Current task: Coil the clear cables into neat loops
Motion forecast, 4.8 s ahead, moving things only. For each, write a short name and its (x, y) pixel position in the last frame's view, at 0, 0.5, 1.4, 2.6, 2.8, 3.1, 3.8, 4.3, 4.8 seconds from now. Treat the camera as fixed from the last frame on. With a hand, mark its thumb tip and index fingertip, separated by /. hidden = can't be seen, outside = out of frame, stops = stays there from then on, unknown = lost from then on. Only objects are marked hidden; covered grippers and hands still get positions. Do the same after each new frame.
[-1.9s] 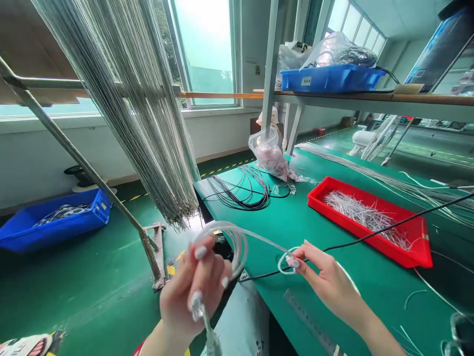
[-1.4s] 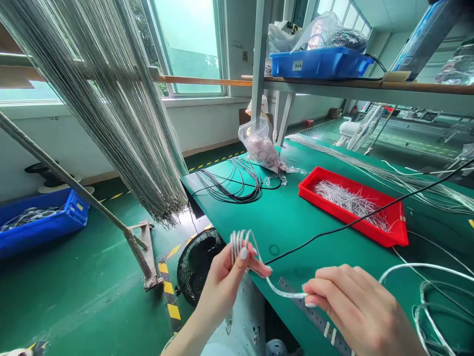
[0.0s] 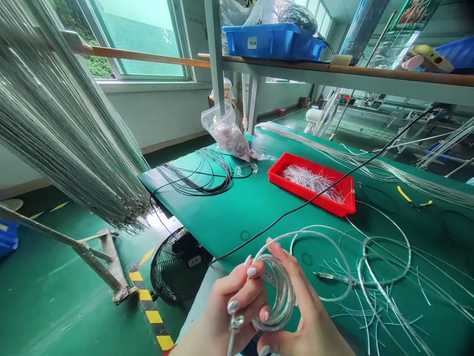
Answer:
clear USB cable: (278, 290) (279, 280) (275, 277) (239, 252) (238, 250) (259, 261) (276, 272) (280, 281) (281, 286)
left hand: (251, 259)/(252, 276) (258, 257)/(260, 286) (264, 271)/(281, 304) (224, 242)/(225, 250) (244, 247)/(249, 258) (272, 256)/(276, 272) (293, 278)/(299, 302) (282, 264)/(288, 293) (283, 263)/(290, 292)
right hand: (254, 341)/(275, 250) (257, 324)/(277, 248) (264, 298)/(276, 253) (331, 277)/(323, 275) (302, 282)/(298, 287) (290, 268)/(296, 269) (296, 254)/(304, 260) (292, 249)/(294, 250) (288, 252)/(293, 255)

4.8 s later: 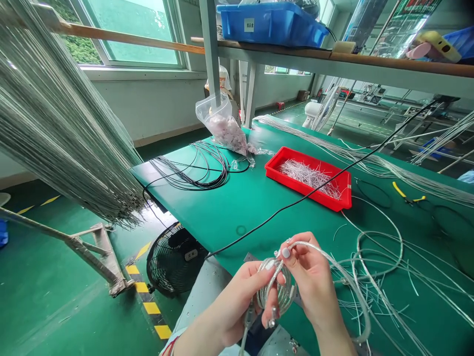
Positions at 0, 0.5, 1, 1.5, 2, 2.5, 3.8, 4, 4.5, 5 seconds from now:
clear USB cable: (274, 283) (234, 241) (159, 214) (188, 223) (232, 234) (228, 244) (281, 268) (280, 267) (232, 232) (194, 224)
left hand: (277, 261)/(283, 289) (220, 227)/(217, 236) (151, 217)/(138, 215) unknown
right hand: (282, 248)/(287, 251) (302, 270)/(322, 237) (370, 247)/(360, 244) (427, 283)/(434, 286) (328, 269)/(331, 273) (275, 234)/(267, 230) (306, 256)/(295, 254) (303, 248)/(291, 248) (304, 241)/(307, 234) (309, 237)/(311, 237)

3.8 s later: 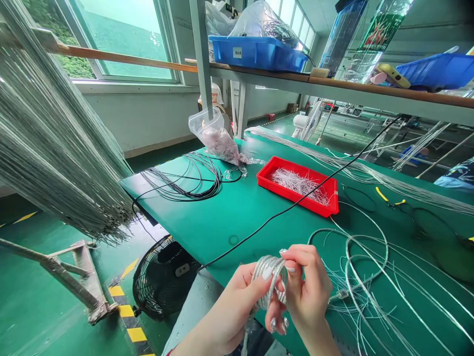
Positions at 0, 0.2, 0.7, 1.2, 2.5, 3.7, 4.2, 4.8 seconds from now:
clear USB cable: (270, 275) (269, 274) (224, 242) (186, 236) (248, 258) (205, 236) (220, 243) (263, 268)
left hand: (277, 266)/(280, 300) (271, 266)/(278, 298) (205, 237)/(202, 242) (164, 233)/(166, 237) (260, 263)/(262, 277) (186, 234)/(186, 235) (235, 247)/(234, 246) (276, 274)/(275, 278)
right hand: (292, 262)/(283, 261) (290, 254)/(280, 255) (293, 248)/(296, 241) (298, 244)/(300, 244) (283, 237)/(274, 252) (282, 243)/(285, 239) (284, 265)/(284, 269) (288, 247)/(281, 252)

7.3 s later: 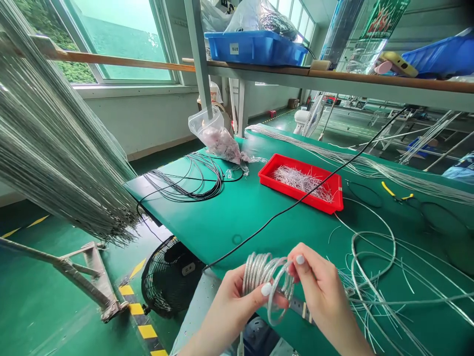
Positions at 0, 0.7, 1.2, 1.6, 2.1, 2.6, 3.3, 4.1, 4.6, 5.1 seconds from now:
clear USB cable: (264, 277) (264, 275) (258, 271) (257, 273) (211, 243) (212, 247) (257, 274) (263, 281) (222, 247) (251, 264)
left hand: (275, 283)/(278, 291) (277, 281)/(278, 288) (268, 276)/(271, 280) (275, 292)/(274, 279) (193, 238)/(194, 239) (232, 254)/(228, 252) (269, 290)/(270, 296) (266, 292)/(274, 295) (214, 255)/(217, 249) (267, 285)/(267, 286)
right hand: (298, 255)/(294, 278) (291, 244)/(283, 257) (285, 242)/(277, 255) (279, 242)/(272, 259) (291, 256)/(292, 254) (282, 289)/(280, 285) (300, 262)/(290, 267) (291, 251)/(282, 254) (301, 258)/(301, 255) (267, 294)/(276, 293)

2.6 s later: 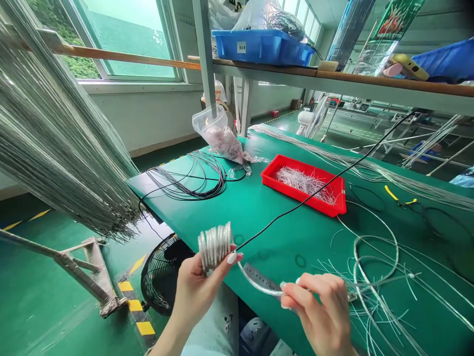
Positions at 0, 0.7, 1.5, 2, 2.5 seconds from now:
clear USB cable: (216, 246) (261, 276) (268, 283) (226, 247) (255, 266)
left hand: (236, 254)/(232, 252) (275, 293)/(274, 298) (272, 295)/(279, 298) (218, 255)/(221, 249) (272, 287)/(271, 288)
right hand: (287, 291)/(285, 288) (305, 265)/(295, 270) (296, 253)/(286, 256) (305, 261)/(305, 258) (272, 297)/(281, 295)

